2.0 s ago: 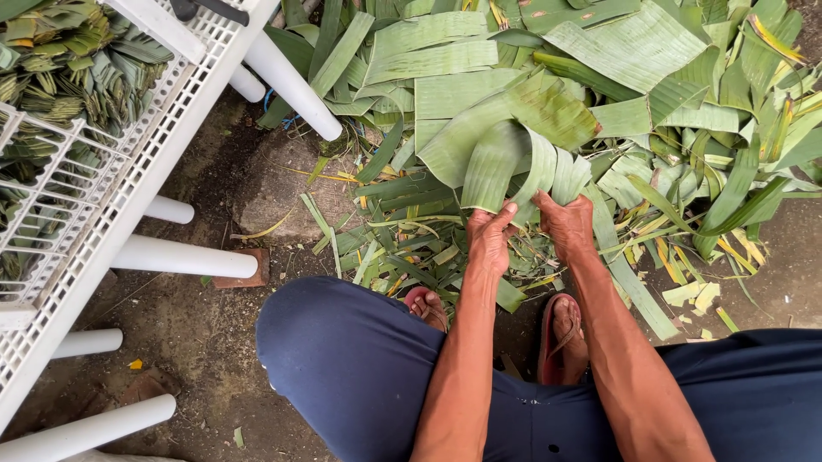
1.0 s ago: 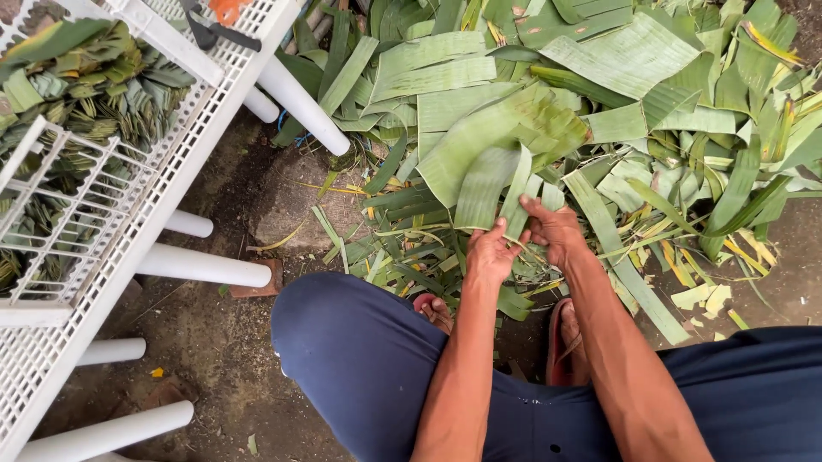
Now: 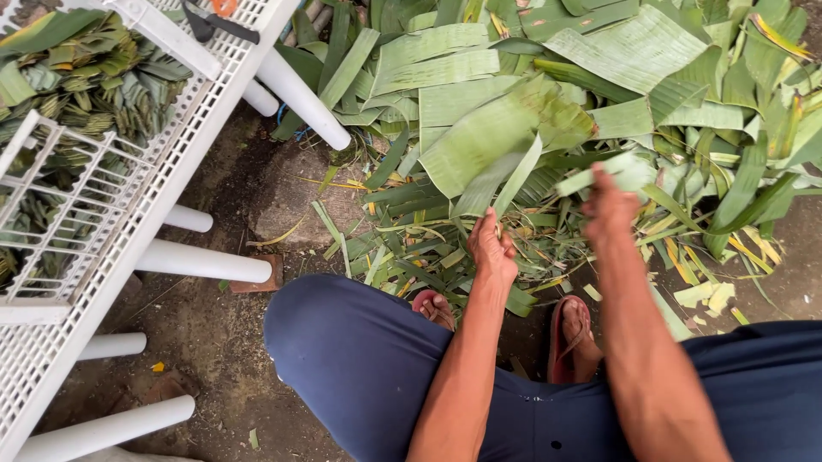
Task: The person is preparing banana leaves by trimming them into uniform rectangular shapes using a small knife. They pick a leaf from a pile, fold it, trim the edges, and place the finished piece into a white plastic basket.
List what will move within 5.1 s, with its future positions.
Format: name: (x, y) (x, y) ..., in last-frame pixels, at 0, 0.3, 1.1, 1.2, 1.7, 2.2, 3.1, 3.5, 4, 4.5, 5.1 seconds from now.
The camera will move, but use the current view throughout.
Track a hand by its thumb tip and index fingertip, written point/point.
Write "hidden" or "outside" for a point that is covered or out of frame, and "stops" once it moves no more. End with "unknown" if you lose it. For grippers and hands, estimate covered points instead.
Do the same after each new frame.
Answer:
large banana leaf: (495, 139) (491, 142) (497, 140) (496, 143) (498, 142) (501, 140) (503, 142) (501, 151) (499, 154) (506, 156) (509, 157)
bunch of banana leaf strips: (606, 173) (587, 188) (564, 185) (572, 184) (596, 180) (557, 179) (636, 168) (573, 190) (583, 178) (586, 170) (589, 172)
left hand: (491, 206)/(496, 222) (493, 206)/(494, 227) (491, 205)/(504, 230) (493, 205)/(509, 230) (495, 212)/(511, 209) (502, 205)/(511, 212) (490, 187)/(493, 172) (489, 194)/(488, 187) (484, 195)/(479, 185) (508, 204)/(494, 187) (510, 205)/(498, 188)
right hand: (592, 163)/(597, 184) (571, 175)/(567, 183) (524, 198)/(534, 205) (531, 193)/(540, 200) (580, 185)/(574, 185) (516, 219)/(532, 213) (639, 156)/(609, 178) (558, 178)/(541, 189) (554, 178)/(552, 193) (545, 187)/(554, 189) (544, 191)/(552, 193)

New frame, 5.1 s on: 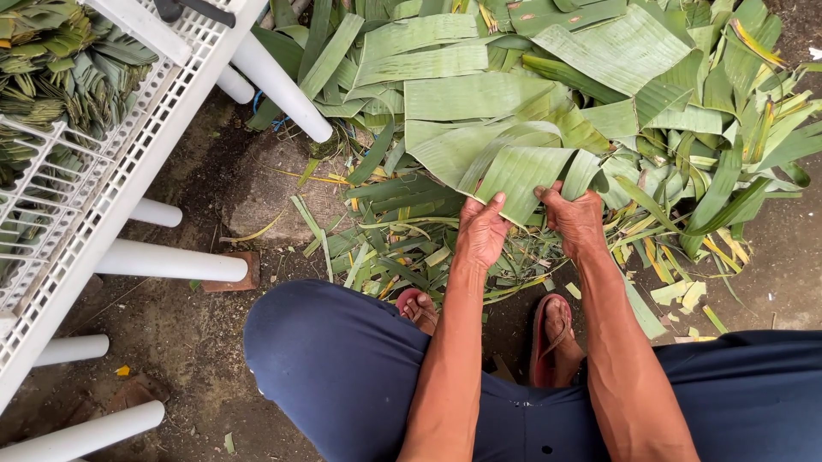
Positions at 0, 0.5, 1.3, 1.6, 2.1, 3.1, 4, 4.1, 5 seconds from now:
bunch of banana leaf strips: (582, 173) (578, 174) (576, 176) (574, 182) (773, 116) (573, 176) (598, 177) (590, 181) (560, 174)
left hand: (500, 203)/(489, 184) (495, 208)/(484, 192) (494, 211)/(483, 196) (494, 212)/(484, 197) (479, 208)/(464, 214) (477, 204)/(493, 207) (475, 202)/(498, 201) (480, 204)/(502, 203) (494, 197)/(498, 201)
right hand: (536, 191)/(545, 193) (534, 192)/(543, 194) (535, 196)/(544, 203) (537, 200)/(544, 208) (723, 91)/(740, 88) (527, 184)/(536, 192) (588, 160)/(586, 166) (577, 165)/(579, 173) (522, 198)/(532, 200)

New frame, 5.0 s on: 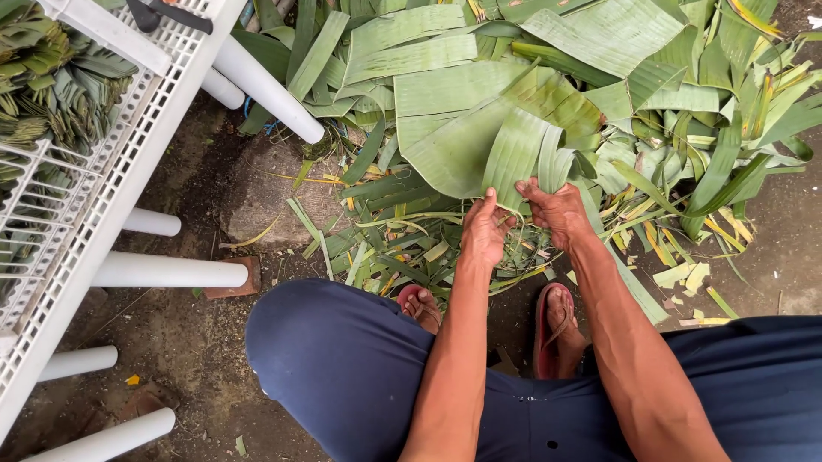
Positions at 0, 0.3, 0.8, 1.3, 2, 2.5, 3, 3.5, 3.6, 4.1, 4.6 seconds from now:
large banana leaf: (501, 135) (498, 134) (497, 133) (497, 135) (498, 134) (491, 139) (495, 139) (495, 135) (495, 132) (496, 119) (482, 143)
bunch of banana leaf strips: (556, 164) (556, 163) (557, 162) (556, 162) (557, 164) (691, 100) (650, 167) (566, 174) (565, 176) (735, 45) (550, 164)
left hand: (490, 192)/(495, 196) (493, 193)/(491, 189) (497, 195)/(495, 190) (498, 196)/(497, 190) (499, 195)/(497, 189) (489, 201)/(492, 202) (468, 205)/(469, 203) (473, 198)/(482, 204) (471, 195)/(481, 204) (486, 159)/(492, 161) (457, 235)/(459, 249)
right hand: (519, 191)/(529, 193) (521, 193)/(531, 195) (524, 191)/(531, 195) (525, 191)/(531, 195) (525, 194)/(530, 199) (655, 95)/(670, 104) (670, 134)/(639, 139) (523, 180)/(533, 188) (525, 178)/(534, 188) (712, 40)/(719, 36) (540, 148)/(531, 156)

